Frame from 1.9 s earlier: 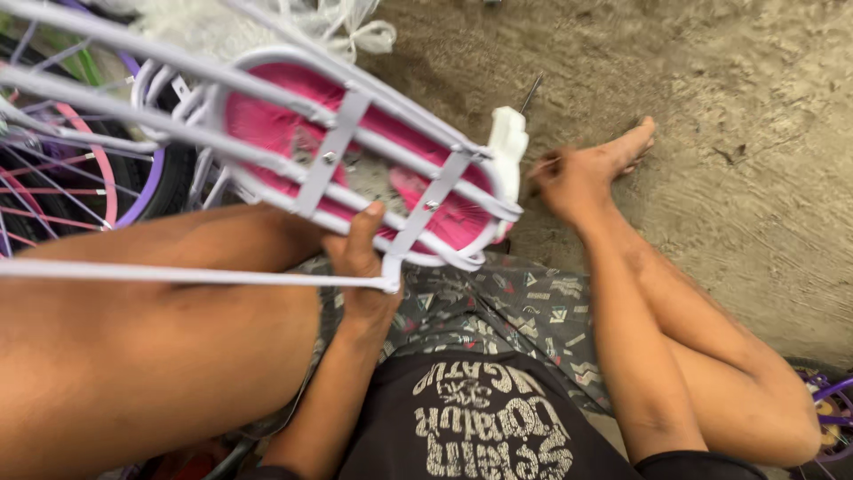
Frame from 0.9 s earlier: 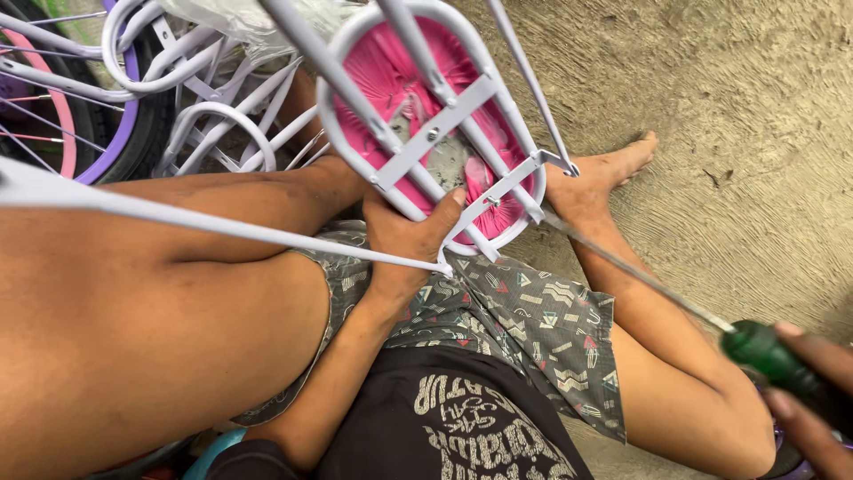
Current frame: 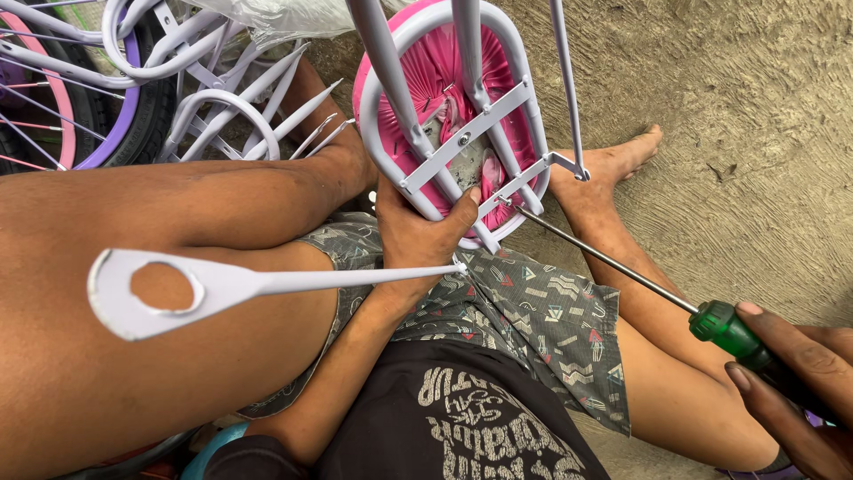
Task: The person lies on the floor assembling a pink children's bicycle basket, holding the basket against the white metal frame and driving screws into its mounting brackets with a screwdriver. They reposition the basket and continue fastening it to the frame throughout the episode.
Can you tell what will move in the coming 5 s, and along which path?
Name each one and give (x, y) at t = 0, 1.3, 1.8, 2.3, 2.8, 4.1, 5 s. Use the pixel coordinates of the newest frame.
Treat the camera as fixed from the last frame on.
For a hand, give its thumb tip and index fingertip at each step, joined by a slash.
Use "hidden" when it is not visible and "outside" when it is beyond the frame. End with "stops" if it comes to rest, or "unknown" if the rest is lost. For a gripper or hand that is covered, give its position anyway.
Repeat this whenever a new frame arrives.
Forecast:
green-handled screwdriver: (682, 307) (670, 297) (678, 296) (673, 295) (675, 302) (683, 283) (683, 280)
right hand: (734, 371)/(746, 305) (718, 360)/(729, 301) (721, 359)/(737, 299) (724, 358)/(735, 299) (731, 365)/(738, 302) (742, 346)/(749, 282) (744, 342)/(749, 278)

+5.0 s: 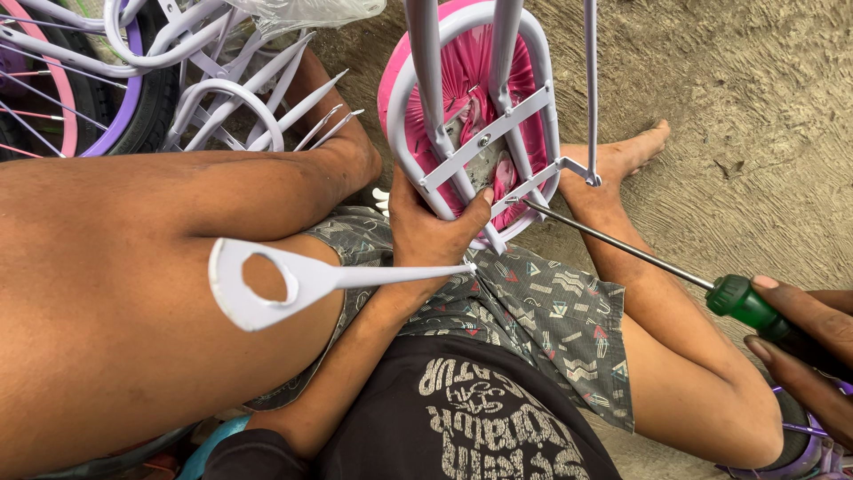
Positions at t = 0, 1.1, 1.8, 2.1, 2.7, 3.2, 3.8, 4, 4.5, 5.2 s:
pink padded bicycle seat on white metal rack: (473, 129) (461, 125) (455, 126) stops
green-handled screwdriver: (696, 280) (681, 283) (684, 281) (691, 267) (696, 259) (694, 258) (693, 257) stops
left hand: (489, 196)/(445, 147) (481, 190)/(447, 156) (475, 193)/(445, 170) stops
right hand: (756, 343)/(762, 279) (743, 350)/(747, 283) (747, 349)/(751, 280) (757, 322)/(757, 258) (759, 310)/(753, 249) (760, 313)/(753, 250) (767, 309)/(759, 247) (765, 308)/(757, 247) (760, 308)/(754, 248) (753, 310)/(746, 251)

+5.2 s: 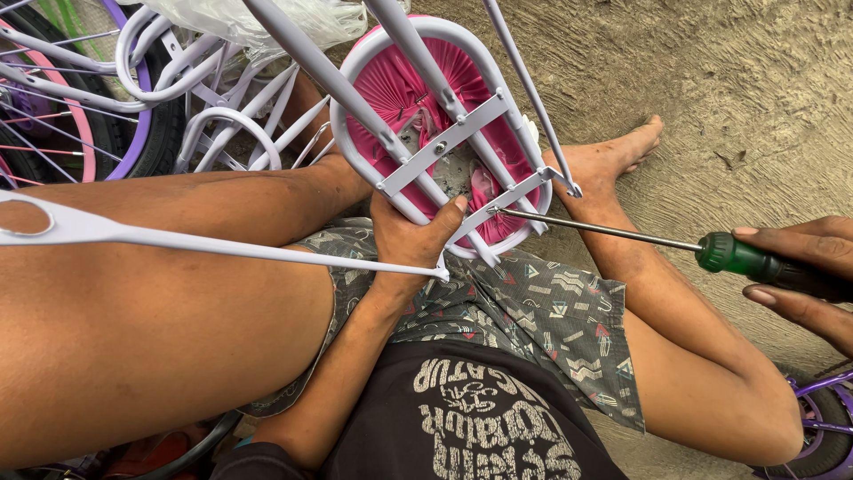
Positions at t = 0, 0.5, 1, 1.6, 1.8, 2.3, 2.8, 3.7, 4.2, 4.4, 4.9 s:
pink padded bicycle seat on white metal rack: (440, 139) (440, 137) (419, 127) (434, 134) (432, 133) (435, 134) (439, 134) (443, 137) (440, 136) (433, 134) (441, 134)
green-handled screwdriver: (682, 245) (680, 234) (474, 199) (463, 228) (462, 233) (458, 209) (461, 215) (464, 191) (490, 185) (548, 241) (616, 280)
left hand: (463, 202)/(431, 173) (463, 197)/(428, 171) (451, 184)/(425, 170) (457, 191)/(424, 164) stops
right hand: (754, 296)/(741, 236) (700, 301)/(708, 240) (510, 210)/(510, 171) (499, 218)/(491, 186) (502, 219)/(498, 187) (500, 212)/(506, 185) (502, 219)/(505, 190) (497, 217)/(506, 199) (513, 236)/(532, 196) (579, 291)/(594, 241) (655, 344)/(662, 281)

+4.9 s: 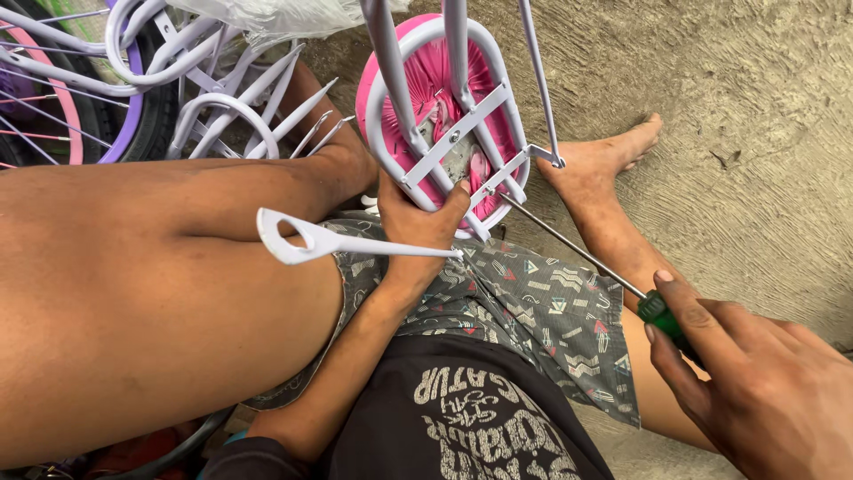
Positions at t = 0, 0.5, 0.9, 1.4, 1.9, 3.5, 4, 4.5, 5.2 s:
pink padded bicycle seat on white metal rack: (445, 127) (448, 127) (447, 127) (448, 130) (440, 140) (443, 117) (474, 127) (489, 138) (496, 145)
green-handled screwdriver: (618, 279) (615, 274) (613, 275) (612, 279) (606, 290) hidden (575, 292) (589, 304) (587, 311)
left hand: (464, 185)/(429, 152) (466, 184)/(427, 150) (466, 185)/(427, 149) (467, 188)/(425, 151) (460, 193)/(418, 160) (451, 139)/(418, 108) (488, 178)/(465, 151) (502, 185)/(484, 161) (506, 190)/(481, 162)
right hand: (656, 343)/(665, 280) (658, 339)/(660, 271) (655, 340)/(656, 274) (657, 359)/(676, 303) (654, 374)/(667, 321) unknown

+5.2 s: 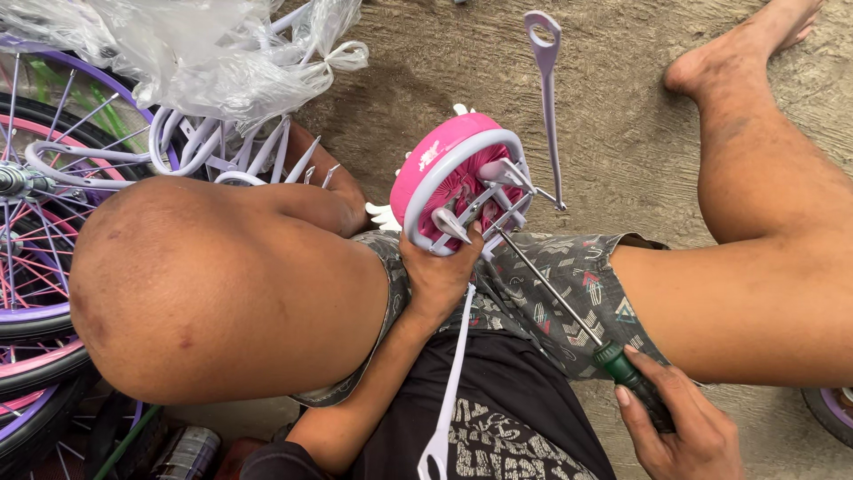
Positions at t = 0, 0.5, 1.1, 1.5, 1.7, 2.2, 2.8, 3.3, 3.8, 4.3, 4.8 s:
pink padded bicycle seat on white metal rack: (462, 187) (469, 189) (447, 181) (443, 177) (452, 173) (455, 166) (452, 163) stops
green-handled screwdriver: (586, 332) (591, 335) (592, 339) (654, 305) (527, 241) (484, 220) (485, 220) (473, 223) (470, 223) stops
left hand: (480, 226)/(453, 205) (488, 229)/(459, 209) (466, 217)/(445, 203) (463, 217)/(443, 198) (469, 216)/(447, 192) (475, 216)/(467, 202) (473, 210)/(465, 205) stops
right hand: (620, 388)/(632, 352) (627, 393)/(638, 358) (627, 396)/(637, 360) (573, 343)/(589, 334) (538, 265)/(552, 250) (527, 244)/(529, 210) (517, 240)/(525, 218) (510, 240)/(515, 220) (509, 240)/(513, 223) (506, 236)/(516, 226) (505, 240)/(507, 215)

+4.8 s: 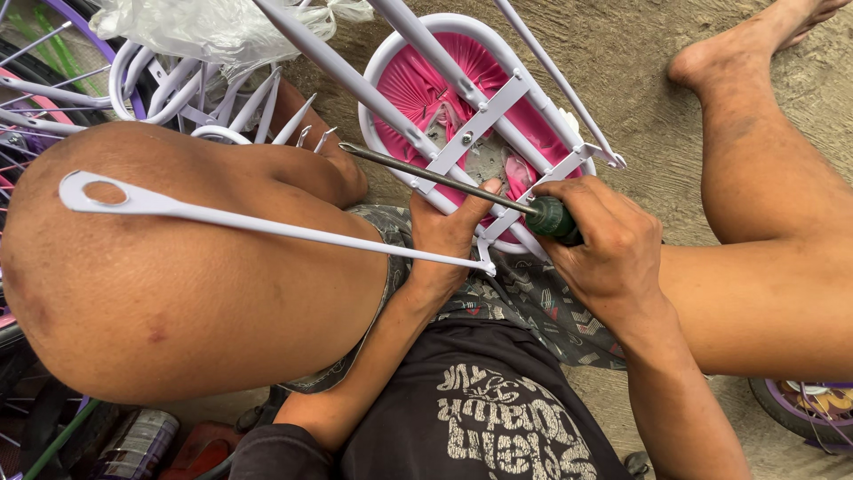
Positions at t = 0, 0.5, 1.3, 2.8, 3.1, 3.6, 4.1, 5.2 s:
pink padded bicycle seat on white metal rack: (473, 133) (477, 135) (511, 155) (525, 162) (513, 154) (517, 159) (505, 168) (484, 149)
green-handled screwdriver: (490, 197) (508, 198) (767, 283) (733, 250) (739, 254) (735, 247) (697, 253) (541, 168)
left hand: (495, 185)/(484, 176) (497, 189)/(488, 178) (518, 212)/(503, 198) (529, 217)/(511, 187) (520, 210)/(501, 190) (521, 214)/(499, 192) (508, 215)/(486, 187) (505, 198)/(477, 166)
right hand: (534, 219)/(542, 190) (537, 230)/(554, 194) (822, 288)/(833, 262) (763, 277)/(764, 230) (765, 279)/(766, 230) (761, 289)/(750, 234) (773, 286)/(743, 228) (529, 208)/(549, 200)

